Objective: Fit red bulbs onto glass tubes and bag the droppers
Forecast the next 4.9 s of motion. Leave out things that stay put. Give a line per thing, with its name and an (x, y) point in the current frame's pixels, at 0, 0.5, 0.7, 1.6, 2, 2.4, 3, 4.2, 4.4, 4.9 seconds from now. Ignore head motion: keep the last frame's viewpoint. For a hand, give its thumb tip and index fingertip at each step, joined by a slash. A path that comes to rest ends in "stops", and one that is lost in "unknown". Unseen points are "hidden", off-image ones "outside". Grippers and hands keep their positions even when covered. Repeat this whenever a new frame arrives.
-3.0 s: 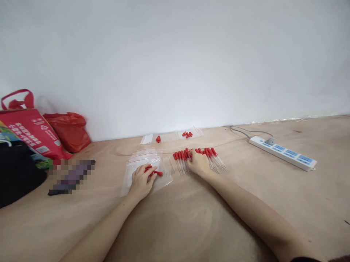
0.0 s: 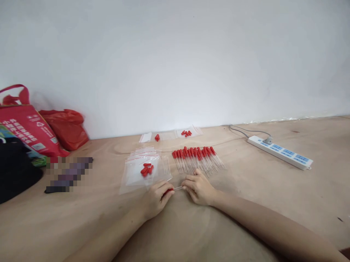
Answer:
red rubber bulb: (171, 191) (166, 185) (164, 182) (168, 160) (161, 174) (161, 180) (185, 151) hidden hidden hidden
clear glass tube: (179, 188) (177, 183) (176, 181) (179, 162) (174, 172) (174, 177) hidden hidden hidden hidden
left hand: (173, 191)/(175, 194) (174, 192)/(174, 196) (169, 185)/(167, 176) (159, 174)/(159, 165) (163, 175)/(165, 173) (164, 180)/(167, 181) (152, 174)/(152, 167) (154, 176)/(153, 169) stops
right hand: (184, 187)/(183, 190) (178, 191)/(178, 195) (179, 180)/(177, 184) (185, 161)/(179, 159) (180, 173)/(173, 172) (178, 177)/(174, 179) (188, 156)/(187, 153) (209, 161)/(207, 159) stops

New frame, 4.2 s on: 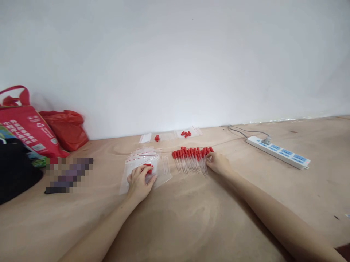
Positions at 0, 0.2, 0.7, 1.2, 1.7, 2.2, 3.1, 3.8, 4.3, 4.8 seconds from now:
left hand: (154, 176)/(153, 170) (153, 176)/(153, 170) (154, 176)/(153, 171) (153, 176)/(152, 170) (150, 174)/(150, 170) (150, 174)/(150, 170) (150, 173)/(150, 170) (150, 172)/(150, 170) stops
right hand: (208, 162)/(206, 159) (209, 161)/(206, 159) (207, 160)/(205, 159) (203, 162)/(202, 160) (208, 160)/(208, 160) (207, 159)/(206, 157) (220, 159)/(220, 159) (225, 149)/(223, 150) (195, 167)/(193, 162) (199, 164)/(197, 162)

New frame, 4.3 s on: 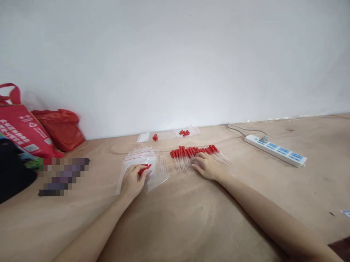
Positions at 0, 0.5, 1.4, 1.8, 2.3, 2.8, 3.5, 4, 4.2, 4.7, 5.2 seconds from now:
red rubber bulb: (143, 170) (145, 170) (152, 169) (155, 172) (155, 173) (156, 172) (164, 176) (163, 178) (163, 180) (164, 184) (164, 187)
clear glass tube: hidden hidden hidden hidden hidden hidden (178, 174) (175, 177) (175, 180) (176, 181) (177, 184)
left hand: (146, 169)/(147, 168) (147, 170)/(149, 168) (151, 172)/(153, 170) (153, 174)/(155, 173) (154, 176)/(154, 173) (155, 174)/(157, 172) (162, 179)/(167, 177) (165, 178)/(167, 179) (165, 180)/(167, 181) (168, 182)/(170, 185) (169, 185)/(170, 187)
right hand: (194, 166)/(191, 162) (197, 163)/(196, 161) (196, 160)/(194, 157) (189, 163)/(188, 159) (187, 161)/(187, 162) (189, 162)/(190, 162) (187, 174)/(185, 176) (181, 180)/(182, 182) (180, 183)/(182, 184) (182, 180)/(181, 181) (181, 182)/(182, 187)

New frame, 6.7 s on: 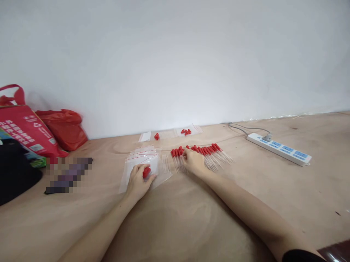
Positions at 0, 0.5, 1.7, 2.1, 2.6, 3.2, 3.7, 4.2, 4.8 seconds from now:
red rubber bulb: hidden (149, 172) (151, 169) (167, 176) (169, 178) (171, 187) (169, 187) (168, 185) (167, 184)
clear glass tube: hidden hidden (165, 158) (181, 172) (178, 176) (179, 183) stops
left hand: (153, 174)/(151, 166) (152, 173)/(153, 169) (152, 170)/(151, 168) (168, 178)/(172, 176) (170, 179)/(173, 178) (173, 185)/(175, 188) (173, 186)/(174, 189) (173, 185)/(174, 186) (171, 184)/(172, 186)
right hand: (182, 156)/(184, 157) (168, 162)/(172, 162) (166, 160)/(170, 161) (187, 172)/(186, 173) (185, 178)/(184, 179) (185, 180)/(183, 183) (182, 182)/(184, 186) (179, 181)/(180, 185) (180, 183)/(182, 187)

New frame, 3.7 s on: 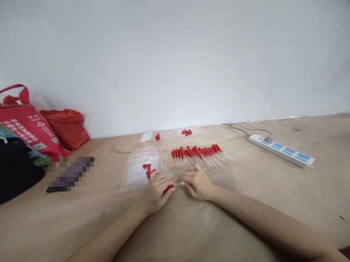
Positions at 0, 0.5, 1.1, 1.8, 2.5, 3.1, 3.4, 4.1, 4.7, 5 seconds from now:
red rubber bulb: (169, 188) (169, 186) (168, 185) (188, 148) hidden hidden hidden hidden hidden hidden
red rubber bulb: hidden hidden hidden hidden (152, 172) (158, 172) (158, 170) (163, 171) (168, 175) (166, 177)
clear glass tube: hidden hidden hidden hidden hidden hidden hidden (179, 162) (178, 175) (177, 177)
left hand: (173, 187)/(174, 190) (173, 185)/(174, 187) (171, 184)/(172, 187) (157, 176)/(153, 171) (154, 173)/(151, 166) (159, 174)/(160, 171) (159, 171)/(158, 172) (160, 171)/(165, 170) (166, 177)/(171, 176) (169, 178)/(172, 178)
right hand: (183, 183)/(184, 187) (180, 181)/(181, 186) (181, 184)/(182, 187) (191, 154)/(191, 152) (186, 154)/(189, 153) (171, 162)/(174, 160) (173, 162)/(174, 162) (186, 166)/(182, 165) (185, 178)/(180, 176) (183, 180)/(177, 178)

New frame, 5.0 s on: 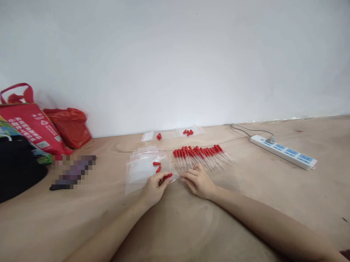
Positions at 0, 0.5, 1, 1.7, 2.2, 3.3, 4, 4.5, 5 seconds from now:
red rubber bulb: (167, 176) (169, 181) (168, 185) (171, 180) (193, 151) hidden hidden hidden hidden
red rubber bulb: (159, 170) (159, 170) (159, 170) (159, 170) (158, 169) (158, 168) (170, 177) (170, 180) (170, 186)
clear glass tube: hidden hidden hidden hidden hidden (180, 154) (180, 175) (180, 179) (180, 183)
left hand: (171, 178)/(173, 177) (172, 181)/(174, 184) (174, 185)/(175, 187) (170, 180)/(171, 175) (157, 173)/(157, 168) (158, 171)/(161, 169) (171, 179)/(173, 178) (172, 181)/(174, 183) (174, 185)/(174, 188)
right hand: (184, 180)/(179, 177) (188, 180)/(180, 180) (183, 183)/(181, 186) (183, 177)/(183, 179) (191, 155)/(192, 155) (182, 158)/(183, 158) (186, 179)/(181, 177) (185, 182)/(179, 182) (185, 184)/(182, 185)

